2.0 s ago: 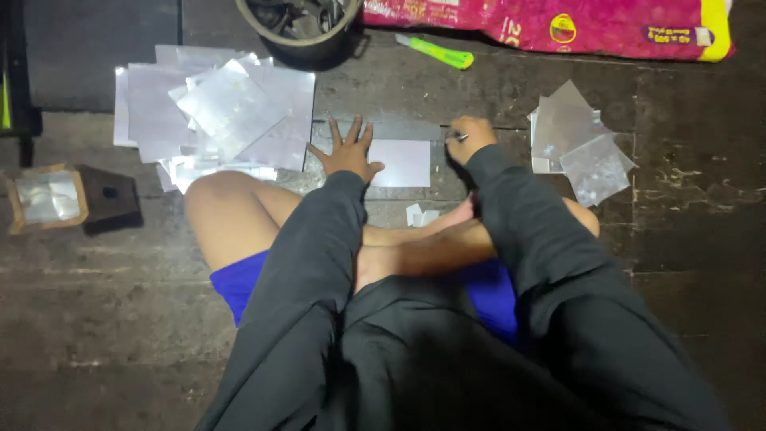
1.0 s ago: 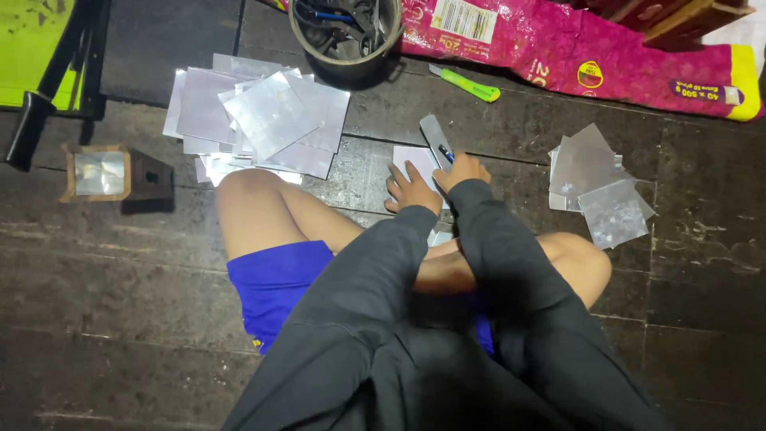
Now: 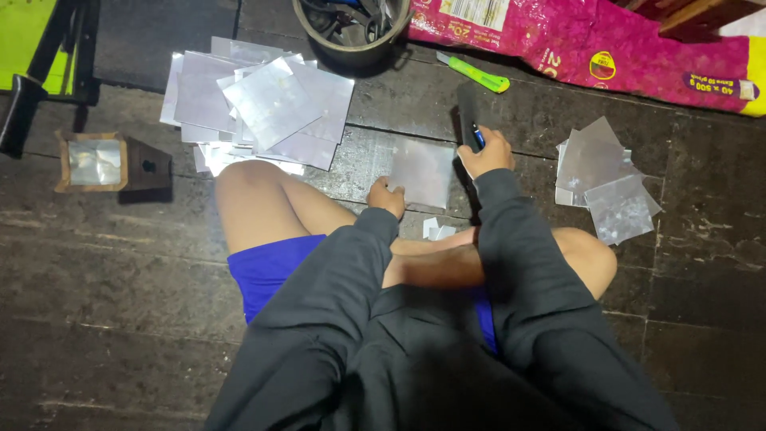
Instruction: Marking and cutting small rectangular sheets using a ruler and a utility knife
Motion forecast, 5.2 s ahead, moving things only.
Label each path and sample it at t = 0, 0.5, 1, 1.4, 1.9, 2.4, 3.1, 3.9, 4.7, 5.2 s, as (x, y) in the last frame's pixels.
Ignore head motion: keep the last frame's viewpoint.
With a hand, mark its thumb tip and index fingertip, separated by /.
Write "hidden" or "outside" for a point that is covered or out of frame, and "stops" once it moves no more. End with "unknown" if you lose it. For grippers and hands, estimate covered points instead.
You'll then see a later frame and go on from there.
blue pen: (479, 136) (408, 159) (458, 159) (458, 149) (455, 151) (469, 134) (421, 158) (429, 149) (485, 154) (497, 147)
steel ruler: (472, 129) (412, 161) (404, 160) (403, 143) (405, 146) (402, 146) (407, 142) (406, 144) (477, 139) (489, 131)
left hand: (401, 186)/(388, 180) (412, 185)/(400, 182) (403, 178)/(394, 181) (407, 171)/(393, 165) (410, 171)/(397, 142) (407, 172)/(400, 143) (408, 174)/(401, 143) (412, 180)/(391, 143) (393, 166)/(389, 170) (422, 190)/(420, 202)
right hand: (464, 149)/(478, 130) (416, 175)/(409, 147) (459, 172)/(458, 155) (459, 164)/(464, 149) (456, 163)/(457, 145) (455, 134)/(453, 129) (409, 159)/(413, 158) (420, 165)/(423, 127) (470, 163)/(478, 164) (481, 157)/(489, 157)

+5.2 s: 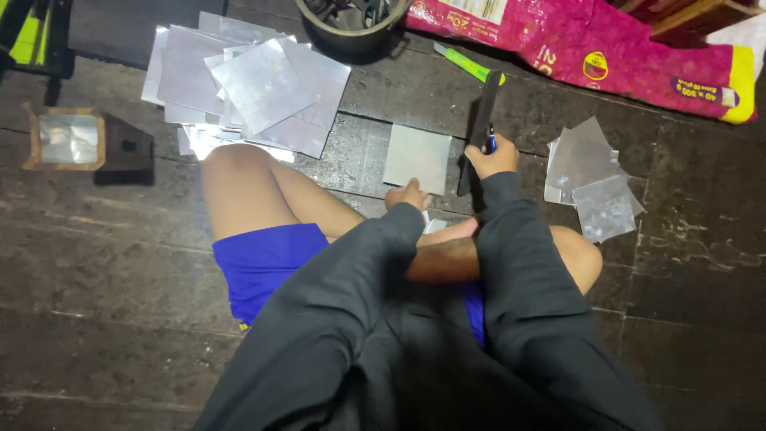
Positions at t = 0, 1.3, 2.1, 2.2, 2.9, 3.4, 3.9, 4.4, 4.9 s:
blue pen: (491, 140) (503, 127) (423, 147) (443, 148) (424, 141) (545, 138) (586, 151) (632, 164) (681, 168)
steel ruler: (482, 123) (411, 133) (406, 131) (407, 130) (410, 145) (485, 134) stops
square silvery sheet: (418, 159) (419, 160) (415, 161) (420, 161) (412, 163) (327, 120) (269, 95) stops
square silvery sheet: (583, 156) (583, 156) (583, 156) (583, 156) (583, 156) (583, 156) (589, 149) (609, 185) (633, 159)
left hand: (414, 180)/(411, 193) (407, 168)/(399, 131) (405, 169)/(400, 129) (407, 169)/(401, 129) (423, 193)/(398, 147) (310, 126)/(292, 113) (281, 114)/(260, 94) (297, 113)/(284, 96) (303, 118)/(294, 100)
right hand: (474, 149)/(482, 149) (518, 111)/(502, 115) (413, 148)/(413, 144) (435, 148)/(434, 145) (421, 164)/(430, 139) (529, 146)/(545, 140) (554, 167)/(565, 162) (618, 174)/(626, 168) (665, 170)/(673, 164)

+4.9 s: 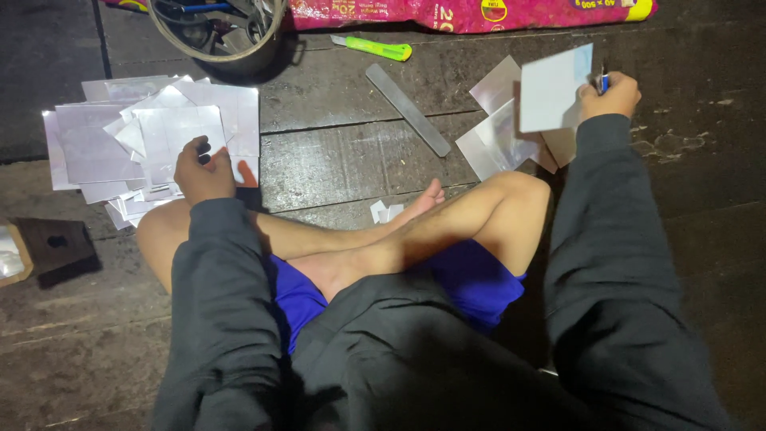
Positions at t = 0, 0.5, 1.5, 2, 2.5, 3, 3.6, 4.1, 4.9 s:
blue pen: (603, 83) (410, 156) (425, 126) (362, 147) (430, 94) (350, 150) (388, 144) (348, 130) (404, 134)
steel ruler: (407, 110) (407, 110) (402, 109) (333, 145) (331, 137) (328, 135) (326, 138) (328, 135) (387, 129)
square silvery sheet: (555, 89) (348, 158) (351, 161) (346, 163) (347, 161) (341, 160) (345, 161) (349, 160) (366, 164)
left hand: (222, 155)/(206, 140) (300, 149)/(311, 150) (346, 173)/(328, 168) (344, 167)/(307, 156) (329, 168)/(321, 141) (332, 168)/(320, 138) (330, 168)/(319, 138) (373, 184)/(330, 160) (341, 172)/(337, 170)
right hand: (590, 89)/(595, 81) (402, 151)/(390, 148) (425, 144)/(431, 121) (367, 155)/(359, 143) (420, 87)/(424, 100) (338, 156)/(336, 150) (379, 148)/(381, 146) (345, 151)/(346, 122) (395, 149)/(402, 140)

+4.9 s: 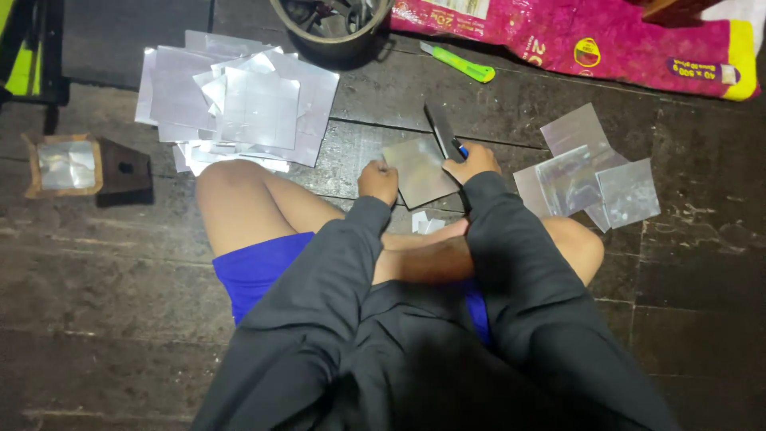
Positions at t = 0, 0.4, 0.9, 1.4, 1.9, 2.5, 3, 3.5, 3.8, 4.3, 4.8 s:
blue pen: (462, 150) (483, 138) (413, 155) (420, 148) (459, 142) (498, 134) (425, 152) (434, 153) (414, 154) (468, 141) (411, 153)
steel ruler: (448, 141) (472, 115) (397, 154) (399, 141) stops
left hand: (390, 171)/(386, 168) (394, 192)/(387, 194) (401, 190)/(398, 196) (392, 179)/(391, 150) (397, 177)/(385, 142) (399, 176)/(380, 137) (402, 179)/(384, 140) (401, 179)/(380, 134) (400, 179)/(383, 135) (400, 177)/(376, 131) (394, 174)/(373, 132)
right hand: (449, 163)/(458, 156) (462, 142)/(475, 127) (416, 165)/(412, 147) (416, 154)/(414, 140) (444, 157)/(461, 141) (522, 113)/(502, 119) (416, 156)/(418, 149) (424, 156)/(430, 149) (405, 157)/(407, 153) (460, 143)/(463, 137) (406, 156)/(404, 151)

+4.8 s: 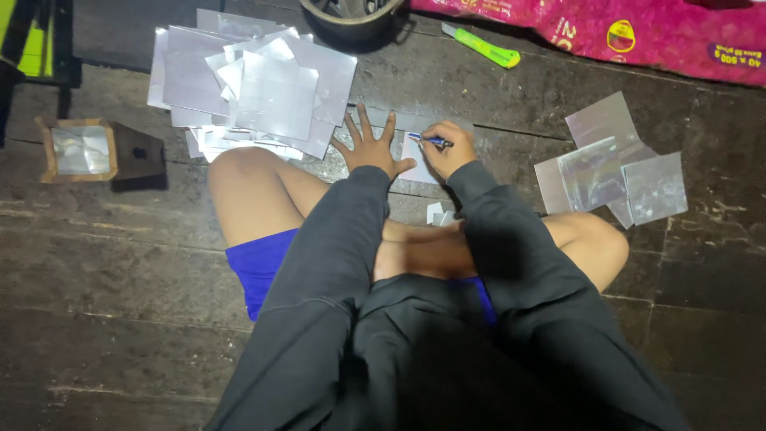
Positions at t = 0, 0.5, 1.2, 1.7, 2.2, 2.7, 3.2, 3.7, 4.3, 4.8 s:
blue pen: (431, 140) (448, 140) (433, 128) (510, 132) (480, 137) (481, 123) (427, 145) (457, 137) (468, 125) (458, 140)
steel ruler: (413, 122) (412, 122) (409, 122) (492, 111) (463, 123) (457, 109) (404, 134) (410, 135) (411, 118) (410, 123)
square silvery sheet: (427, 154) (430, 152) (430, 153) (436, 148) (440, 167) (421, 153) stops
left hand: (411, 161)/(391, 116) (412, 161)/(392, 114) (413, 162)/(377, 125) (423, 163)/(398, 137) (407, 152)/(410, 153) (400, 176)/(392, 174) (395, 171)/(390, 169) (406, 162)/(386, 122) (406, 152)/(402, 118) (409, 158)/(403, 123)
right hand: (425, 142)/(424, 137) (438, 144)/(437, 139) (426, 144)/(428, 119) (494, 147)/(511, 137) (466, 144)/(475, 139) (467, 132)/(480, 107) (420, 153)/(422, 129) (441, 159)/(454, 134) (452, 137)/(469, 122) (439, 140)/(446, 136)

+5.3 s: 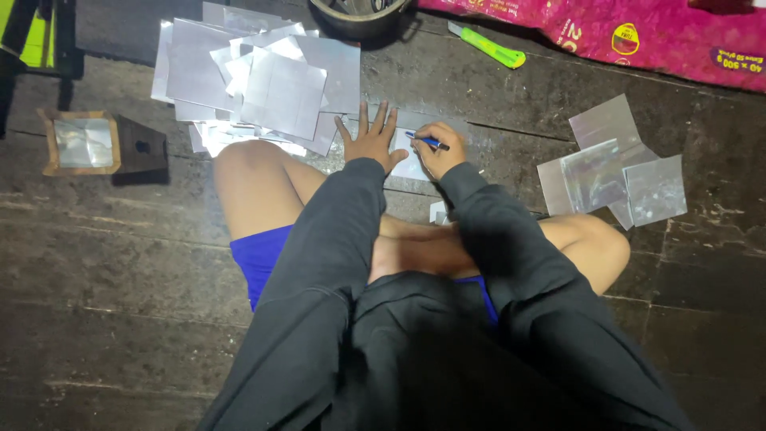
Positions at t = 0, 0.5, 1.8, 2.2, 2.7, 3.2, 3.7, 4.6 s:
blue pen: (429, 141) (423, 139) (507, 128) (459, 130) (475, 115) (438, 132) (445, 126) (517, 114)
steel ruler: (409, 121) (412, 122) (496, 115) (457, 109) (462, 98) (415, 131) (407, 126) (412, 120)
left hand: (406, 151)/(394, 111) (408, 155)/(397, 113) (405, 154)/(382, 131) (408, 146)/(380, 126) (403, 171)/(389, 165) (407, 169)/(395, 172) (393, 165)/(382, 152) (412, 156)/(398, 114)
right hand: (415, 142)/(417, 137) (412, 138)/(412, 136) (492, 135)/(504, 130) (441, 133)/(445, 139) (470, 116)/(467, 122) (439, 153)/(445, 129) (430, 149)/(444, 130) (533, 90)/(510, 102)

